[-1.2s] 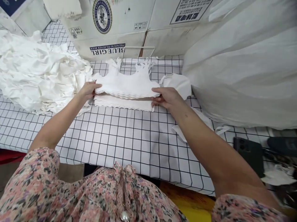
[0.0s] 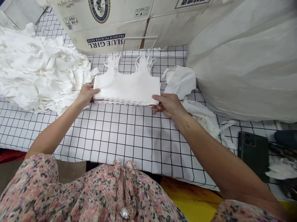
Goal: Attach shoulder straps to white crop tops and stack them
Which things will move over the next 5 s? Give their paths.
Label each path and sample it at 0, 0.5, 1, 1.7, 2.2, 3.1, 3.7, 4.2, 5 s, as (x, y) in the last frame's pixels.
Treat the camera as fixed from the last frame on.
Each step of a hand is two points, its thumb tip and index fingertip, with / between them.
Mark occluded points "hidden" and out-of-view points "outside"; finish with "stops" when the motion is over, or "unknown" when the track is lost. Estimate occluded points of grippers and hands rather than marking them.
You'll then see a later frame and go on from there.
white crop top: (127, 88) (129, 91) (123, 91) (125, 91) (125, 85) (130, 95) stops
white crop top: (204, 117) (204, 117) (204, 117) (204, 117) (204, 117) (199, 142) (137, 135) (137, 132) (135, 130)
left hand: (101, 91)/(99, 88) (110, 93)/(112, 82) (116, 96)/(117, 83) (115, 95)/(117, 83) (112, 91)/(107, 77) (169, 119)/(168, 107) (111, 125)/(111, 120) (110, 127)/(114, 123) (101, 114)/(102, 113)
right hand: (149, 96)/(153, 99) (142, 80)/(147, 81) unknown

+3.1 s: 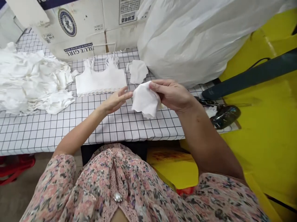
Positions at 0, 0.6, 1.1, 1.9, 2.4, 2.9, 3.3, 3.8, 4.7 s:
white crop top: (146, 100) (117, 116) (118, 115) (115, 112) (116, 116) (115, 117) (116, 118) (113, 111) (103, 101)
left hand: (130, 94)/(132, 88) (95, 112)/(95, 108) (96, 116)/(99, 112) (86, 105)/(86, 104) (94, 112)/(93, 111) (105, 105)/(103, 105) (97, 111)/(95, 111) (98, 91)/(94, 94) (105, 94)/(103, 90)
right hand: (147, 82)/(146, 89) (131, 108)/(132, 104) (133, 105)/(131, 107) (137, 98)/(134, 98) (126, 106)/(126, 106) (107, 109)/(108, 109) (125, 110)/(126, 108) (106, 104)/(110, 103) (102, 93)/(103, 88)

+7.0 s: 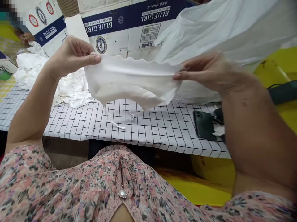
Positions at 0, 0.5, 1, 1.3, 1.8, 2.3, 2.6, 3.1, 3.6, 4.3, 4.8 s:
white crop top: (132, 80) (150, 79) (129, 110) (127, 111) (130, 110) (131, 112) (130, 115) (129, 117) (128, 113) (130, 111) (131, 110)

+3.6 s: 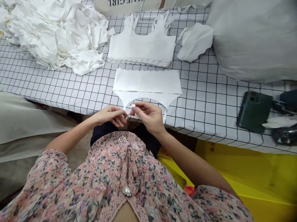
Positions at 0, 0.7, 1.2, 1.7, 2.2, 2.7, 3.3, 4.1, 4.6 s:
white crop top: (148, 84) (149, 82) (151, 81) (151, 82) (148, 85) (157, 80) outside (144, 96) (145, 105)
left hand: (129, 112)/(128, 117) (137, 93)/(135, 93) (135, 87)/(133, 88) (130, 92)/(135, 90) (128, 78)/(128, 71) (150, 61)/(146, 62) outside (110, 100)/(118, 101) (125, 101)/(130, 92)
right hand: (131, 107)/(129, 107) (134, 86)/(133, 95) (134, 89)/(138, 95) (140, 88)/(141, 93) (149, 85)/(147, 87) (133, 72)/(137, 76) unknown

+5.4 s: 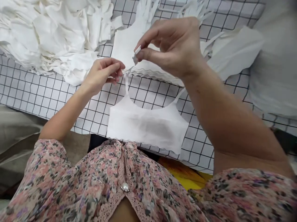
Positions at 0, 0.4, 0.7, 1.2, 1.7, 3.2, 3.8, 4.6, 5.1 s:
white crop top: (147, 126) (144, 131) (144, 132) (147, 125) (146, 132) (151, 129) (154, 131) (155, 131) (158, 130)
left hand: (122, 66)/(123, 72) (125, 87)/(130, 100) (134, 94)/(133, 100) (140, 84)/(135, 86) (139, 103)/(136, 104) (133, 116)/(130, 116) (138, 120)/(141, 120) (139, 123)/(139, 123) (139, 125)/(139, 124)
right hand: (131, 58)/(135, 58) (136, 104)/(131, 107) (136, 117)/(130, 122) (127, 99)/(131, 100) (136, 96)/(133, 100) (142, 112)/(141, 116) (142, 115)/(140, 119) (143, 118)/(142, 123) (139, 120)/(144, 124)

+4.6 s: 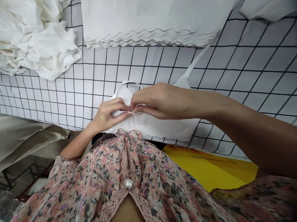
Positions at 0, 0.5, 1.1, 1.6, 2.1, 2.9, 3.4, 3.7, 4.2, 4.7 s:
white crop top: (152, 122) (156, 120) (156, 122) (155, 122) (155, 122) (151, 120) (147, 116) (144, 114) (140, 115) (143, 111)
left hand: (132, 114)/(132, 114) (132, 116)/(133, 115) (133, 118)/(134, 117) (134, 117)/(134, 117) (134, 116)/(133, 116) (133, 111)/(130, 110) (118, 105)/(113, 105) (110, 101)/(105, 104) (112, 133)/(110, 123) (104, 128)/(105, 128)
right hand: (136, 108)/(137, 114) (131, 112)/(139, 115) (130, 114)/(137, 117) (133, 111)/(136, 116) (130, 110)/(134, 115) (127, 101)/(128, 104) (121, 66)/(131, 60) (113, 58)/(117, 61) (181, 106)/(176, 109) (184, 136)/(179, 129)

